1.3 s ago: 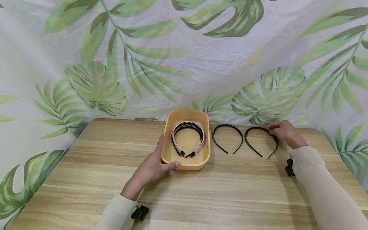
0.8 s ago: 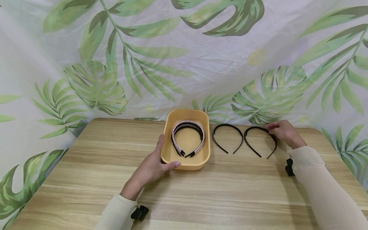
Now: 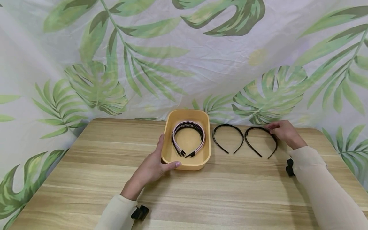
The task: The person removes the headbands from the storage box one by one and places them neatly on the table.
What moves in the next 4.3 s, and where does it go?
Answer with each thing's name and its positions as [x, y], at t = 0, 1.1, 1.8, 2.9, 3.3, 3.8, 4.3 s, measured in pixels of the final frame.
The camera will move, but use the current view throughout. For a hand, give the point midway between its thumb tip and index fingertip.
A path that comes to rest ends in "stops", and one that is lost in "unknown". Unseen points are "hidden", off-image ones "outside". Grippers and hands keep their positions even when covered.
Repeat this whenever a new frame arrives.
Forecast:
right hand: [260, 129] [249, 126] [227, 126] [208, 125] [201, 124] [196, 124] [193, 123]

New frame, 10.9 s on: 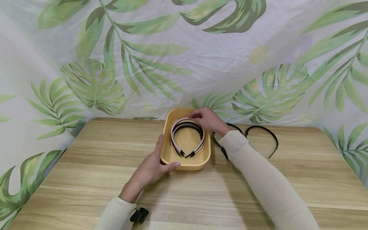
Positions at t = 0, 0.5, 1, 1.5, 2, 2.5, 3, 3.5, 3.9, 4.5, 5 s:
pink toothed headband: [187, 135] [189, 134] [191, 134] [196, 133] [203, 133] [210, 133] [219, 133] [229, 135] [238, 137] [253, 142] [262, 144]
right hand: [185, 118] [187, 118] [189, 117] [193, 117] [200, 116] [206, 116] [215, 116] [224, 117] [233, 120] [245, 124] [254, 126]

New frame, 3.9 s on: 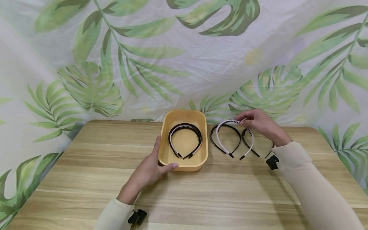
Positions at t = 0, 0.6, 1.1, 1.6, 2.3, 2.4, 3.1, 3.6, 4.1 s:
pink toothed headband: [235, 138] [249, 142] [259, 145] [269, 146] [277, 146] [279, 146] [290, 147] [295, 148] [294, 147]
right hand: [230, 121] [242, 124] [250, 126] [258, 128] [268, 128] [269, 128] [281, 130] [287, 132] [286, 132]

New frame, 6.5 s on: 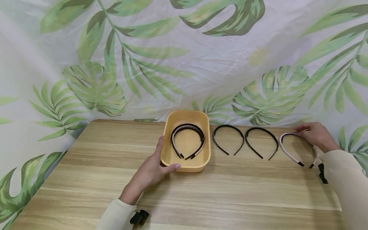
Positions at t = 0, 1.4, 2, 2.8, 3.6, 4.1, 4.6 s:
right hand: [290, 131] [279, 129] [271, 127] [253, 129] [229, 130] [218, 129] [209, 130]

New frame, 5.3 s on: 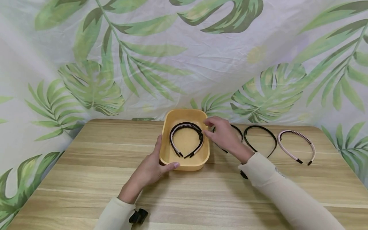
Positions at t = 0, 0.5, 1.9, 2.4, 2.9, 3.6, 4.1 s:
right hand: [196, 127] [190, 123] [183, 120] stops

